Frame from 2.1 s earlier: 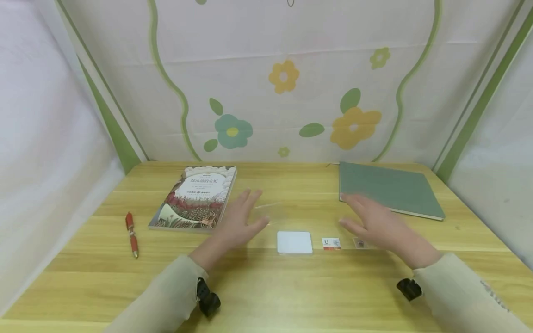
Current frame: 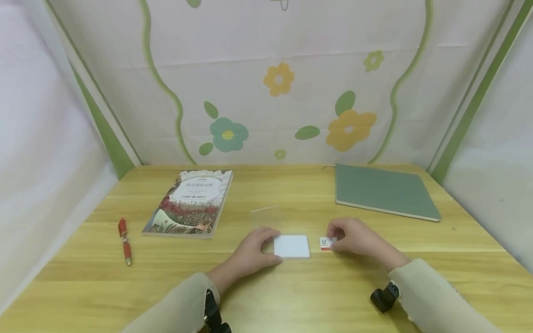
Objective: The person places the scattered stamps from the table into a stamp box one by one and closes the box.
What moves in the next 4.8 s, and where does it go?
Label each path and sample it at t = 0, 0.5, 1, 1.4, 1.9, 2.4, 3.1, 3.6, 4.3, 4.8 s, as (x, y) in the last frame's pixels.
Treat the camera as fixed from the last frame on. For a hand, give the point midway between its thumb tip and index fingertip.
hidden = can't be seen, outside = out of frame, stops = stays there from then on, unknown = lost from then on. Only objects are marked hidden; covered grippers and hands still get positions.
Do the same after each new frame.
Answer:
white stamp with red stripe: (328, 243) (327, 244) (325, 241) (318, 239) (300, 240) (288, 243) (283, 245) stops
right hand: (333, 245) (330, 243) (327, 237) (322, 235) (304, 237) (292, 239) (286, 242) stops

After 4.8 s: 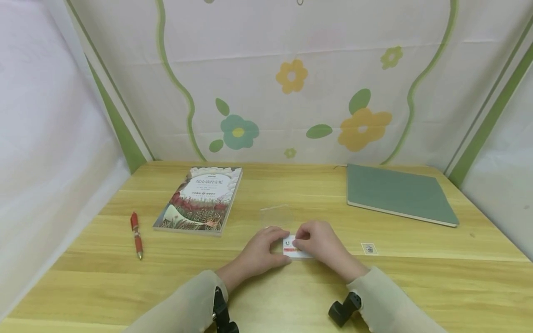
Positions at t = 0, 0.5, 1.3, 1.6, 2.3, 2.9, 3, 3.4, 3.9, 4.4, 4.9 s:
small tan stamp: (369, 249) (369, 249) (369, 249) (369, 248) (369, 249) (369, 248) (369, 247) (369, 246) (363, 243) (347, 240) (331, 239)
right hand: (295, 245) (325, 227) (364, 236) (368, 245) (370, 249) (372, 249) (372, 249) (373, 246) (367, 242) (352, 239) (335, 237)

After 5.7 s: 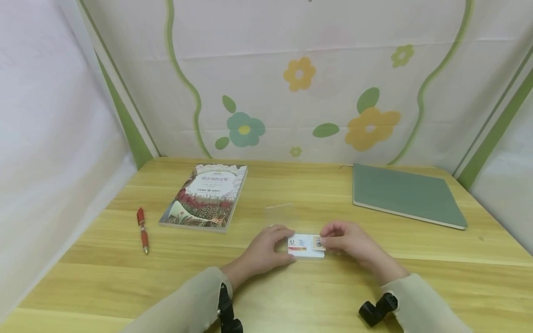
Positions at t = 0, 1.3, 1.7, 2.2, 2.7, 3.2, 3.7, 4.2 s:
left hand: (296, 248) (296, 248) (295, 247) (292, 238) (271, 216) (272, 216) (274, 218) (274, 220)
right hand: (322, 242) (316, 245) (317, 243) (324, 230) (311, 214) (296, 214) (293, 217) (292, 220)

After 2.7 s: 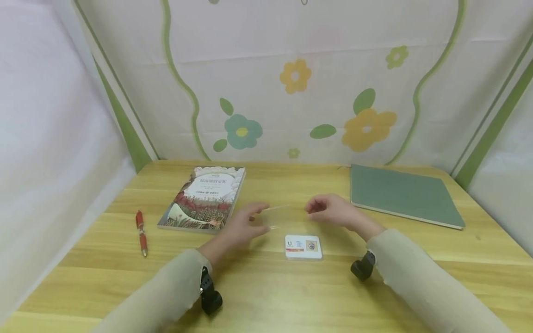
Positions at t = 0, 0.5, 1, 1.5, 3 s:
right hand: (309, 215) (293, 215) (290, 218) (290, 221) unknown

